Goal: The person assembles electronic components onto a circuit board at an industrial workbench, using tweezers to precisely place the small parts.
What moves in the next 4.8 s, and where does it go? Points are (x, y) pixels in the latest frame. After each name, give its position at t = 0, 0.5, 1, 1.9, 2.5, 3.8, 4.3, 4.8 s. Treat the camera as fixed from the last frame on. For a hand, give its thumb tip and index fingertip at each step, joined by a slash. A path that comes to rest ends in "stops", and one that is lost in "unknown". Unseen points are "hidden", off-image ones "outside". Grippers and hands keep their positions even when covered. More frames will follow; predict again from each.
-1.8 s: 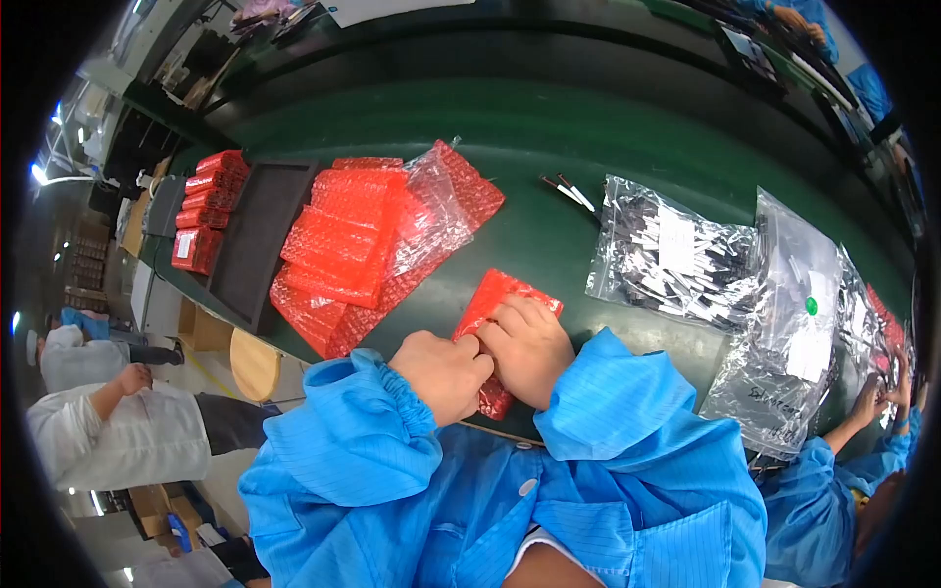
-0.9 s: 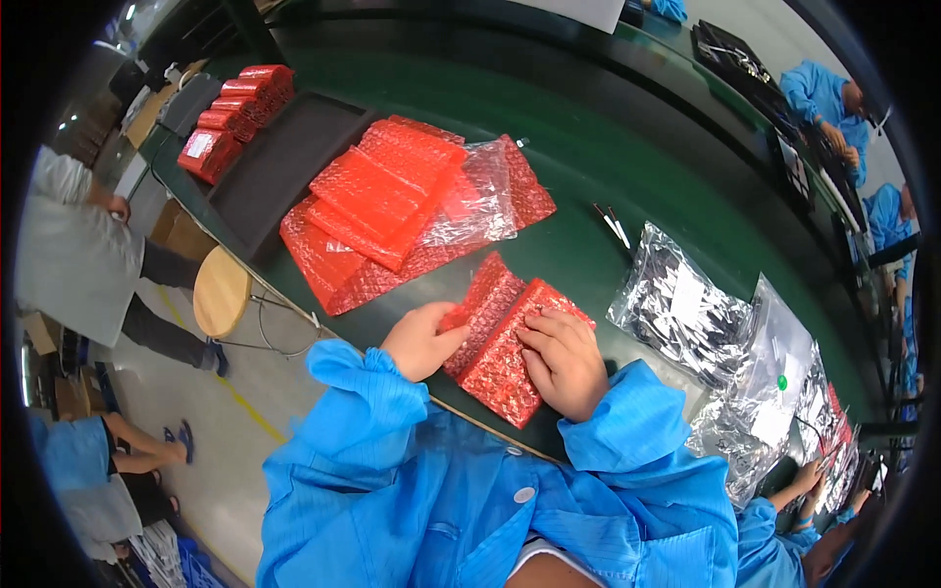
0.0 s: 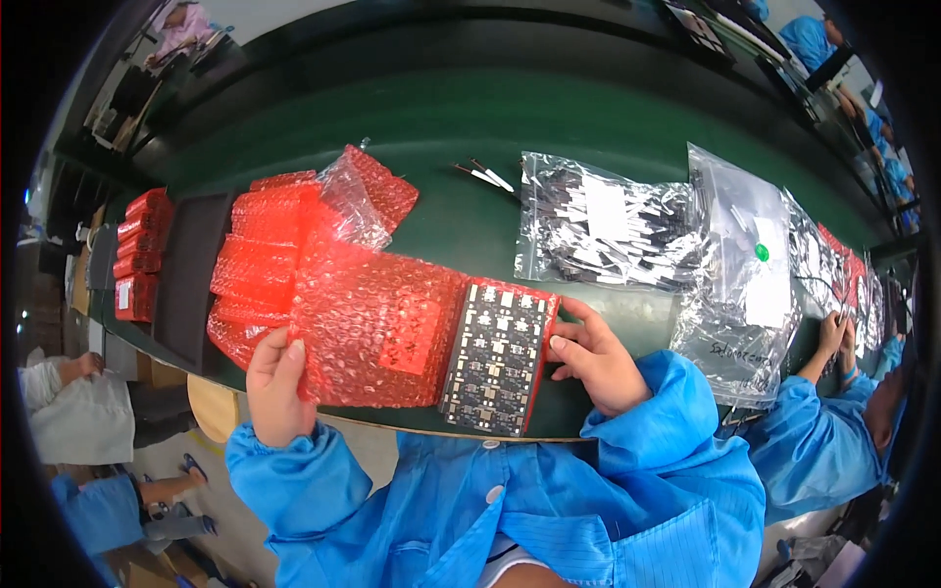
red bubble wrap sheet: (379, 326) (383, 357) (376, 370) (407, 388) (408, 392) (406, 342) stops
stack of black circuit board panels: (497, 359) (468, 340) (454, 338) (409, 299) (416, 300) stops
black circuit board panel: (497, 359) (484, 342) (473, 342) (427, 300) (422, 304) (567, 345) stops
clear bag of flex cables: (607, 223) (607, 223) (607, 223) (607, 223) (607, 223) (603, 226) (646, 242) (647, 241)
black and white flex cable: (490, 176) (490, 176) (490, 176) (490, 176) (490, 176) (490, 176) (490, 176) (527, 221)
left hand: (291, 346)/(291, 324) (393, 377)/(369, 321) (426, 374)/(403, 295) (406, 444)/(392, 397) (422, 451)/(446, 412) (532, 250)/(510, 200) (596, 320)/(580, 283) (522, 409)/(533, 366)
right hand: (553, 339)/(555, 301) (532, 311)/(536, 278) (523, 400)/(528, 323) (502, 356)/(510, 313) (490, 314)/(500, 316) (665, 256)/(686, 247) (709, 229)/(720, 209) (532, 228)/(537, 216)

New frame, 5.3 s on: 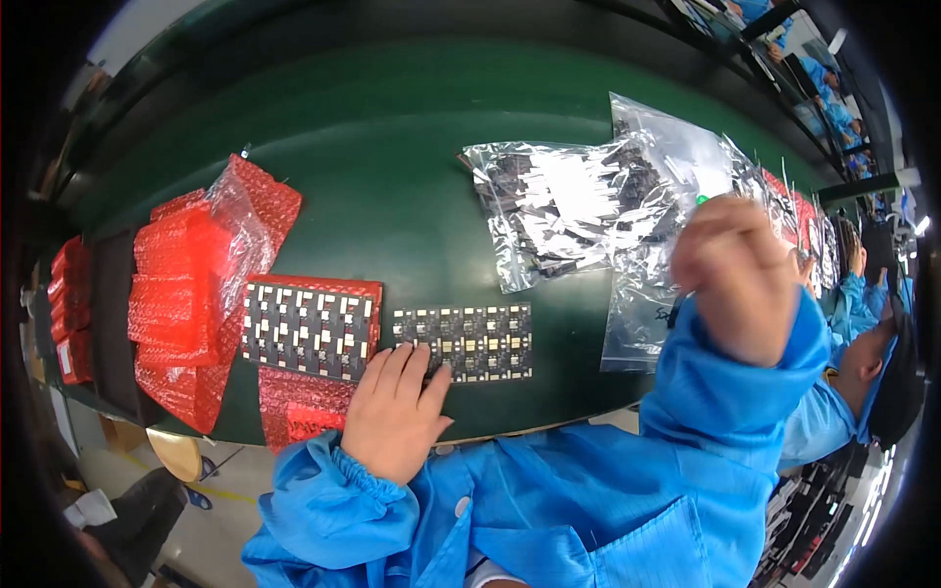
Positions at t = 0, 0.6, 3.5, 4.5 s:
black and white flex cable: (472, 254) (532, 322) (525, 314) (523, 314)
left hand: (442, 423)/(443, 370) (514, 336)/(496, 295) (510, 355)/(517, 322) (513, 351)/(516, 322)
right hand: (709, 240)/(690, 228) (547, 327)/(551, 320) (528, 316)/(537, 314) (528, 316)/(538, 313)

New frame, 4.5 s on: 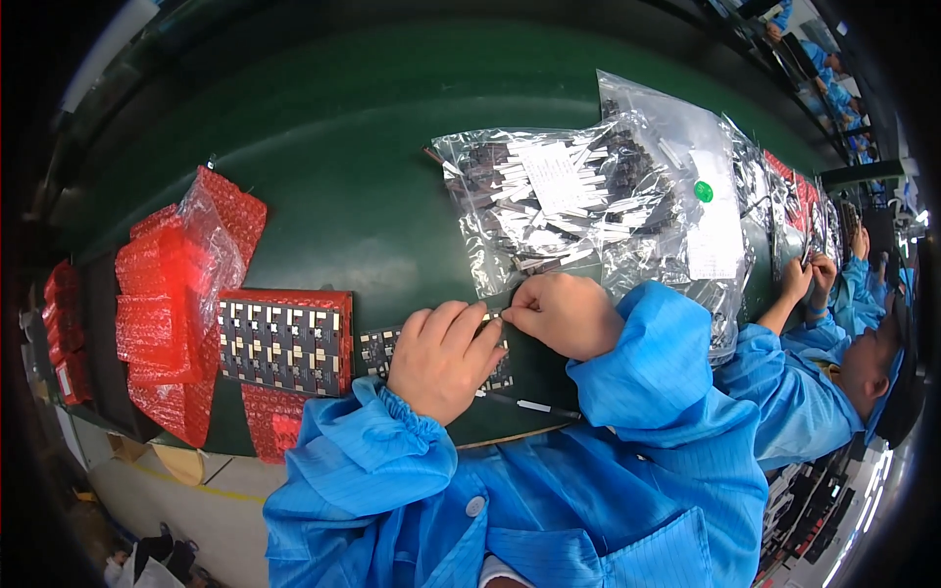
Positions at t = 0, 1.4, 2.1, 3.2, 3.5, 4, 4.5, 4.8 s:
black and white flex cable: (503, 315) (551, 312) (551, 312) (481, 317) stops
left hand: (494, 354)/(495, 324) (400, 414)/(405, 397) (471, 373)/(476, 353) (465, 348)/(466, 333) (466, 349)/(466, 331) (461, 350)/(468, 328) stops
right hand: (509, 316)/(521, 311) (504, 415)/(503, 408) (498, 364)/(502, 353) (488, 319)/(498, 314) stops

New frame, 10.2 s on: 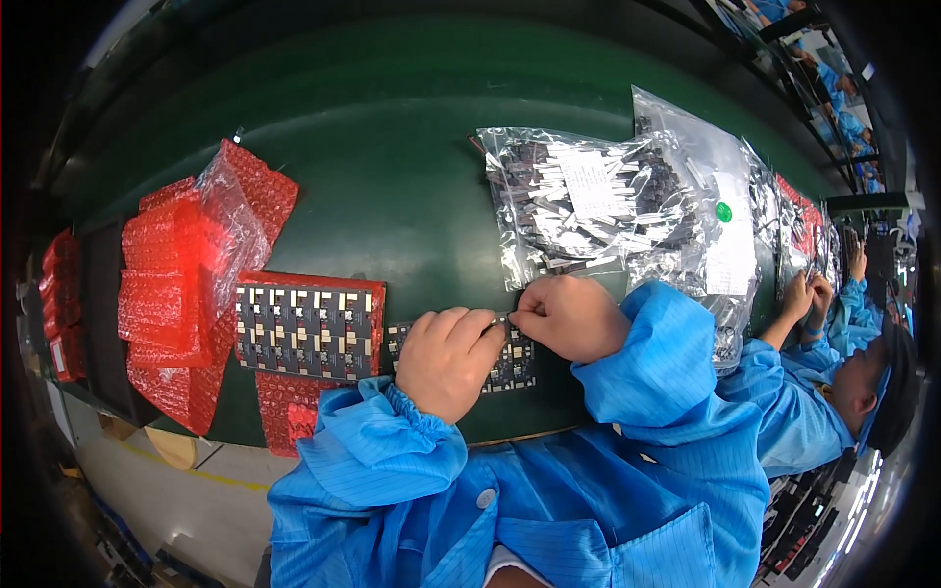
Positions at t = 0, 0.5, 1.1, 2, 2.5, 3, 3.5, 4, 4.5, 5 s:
red bubble wrap sheet: (293, 406) (293, 406) (293, 406) (293, 406) (293, 406) (293, 406) (353, 403) (354, 397) (337, 368) (288, 359)
stack of black circuit board panels: (306, 329) (306, 329) (306, 329) (306, 329) (306, 329) (306, 329) (309, 324) (308, 312) (281, 277) (272, 275)
clear bag of flex cables: (587, 198) (587, 198) (587, 198) (587, 198) (587, 198) (587, 198) (584, 192) (549, 199) (553, 215) (558, 224)
black and white flex cable: (509, 318) (508, 317) (509, 316) (507, 316) (535, 320) (554, 313) stops
right hand: (516, 320)/(527, 315) (514, 320)/(526, 313) (515, 320)/(525, 313) (513, 320)/(525, 315) (527, 326)/(531, 310) (595, 273)/(595, 238) (543, 256)/(542, 233) (524, 262)/(528, 251) (534, 280)/(536, 271) (528, 296)/(535, 287)

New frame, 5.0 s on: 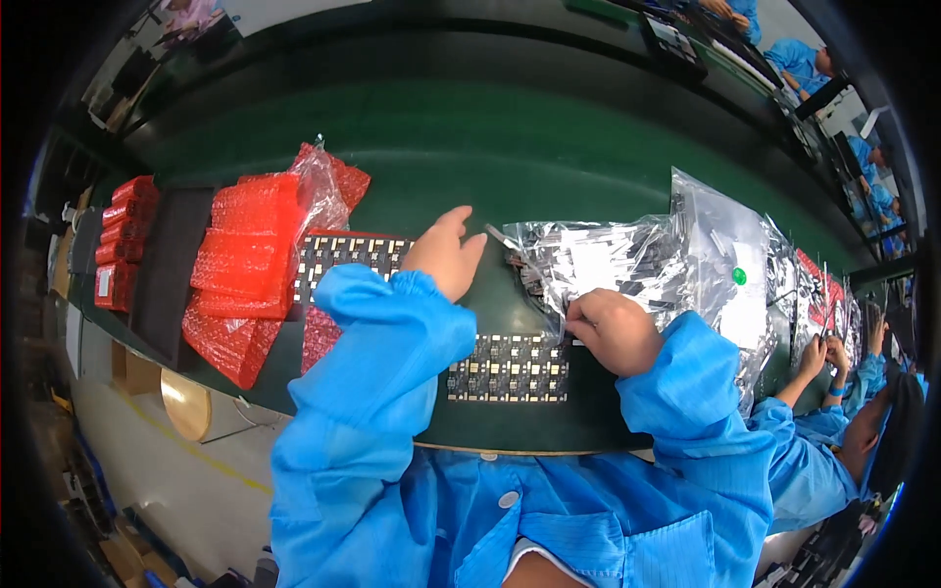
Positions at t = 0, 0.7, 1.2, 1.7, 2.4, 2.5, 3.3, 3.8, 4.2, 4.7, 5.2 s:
clear bag of flex cables: (600, 270) (571, 249) (567, 246) (573, 256) stops
black and white flex cable: (500, 237) (450, 243) (420, 255) hidden hidden hidden (538, 351) (529, 354) stops
left hand: (481, 239)/(463, 211) (406, 231)/(404, 214) (337, 216)/(335, 197) (362, 330)/(361, 315) (463, 381)/(463, 360) (463, 386)/(464, 364) (508, 400)/(516, 372) (513, 386)/(520, 362) stops
right hand: (568, 326)/(575, 320) (514, 306)/(519, 287) (508, 316)/(516, 285) (605, 250)/(612, 226) (643, 301)/(642, 285) (657, 298)/(659, 287) (543, 355)/(550, 349) (536, 355)/(544, 352) stops

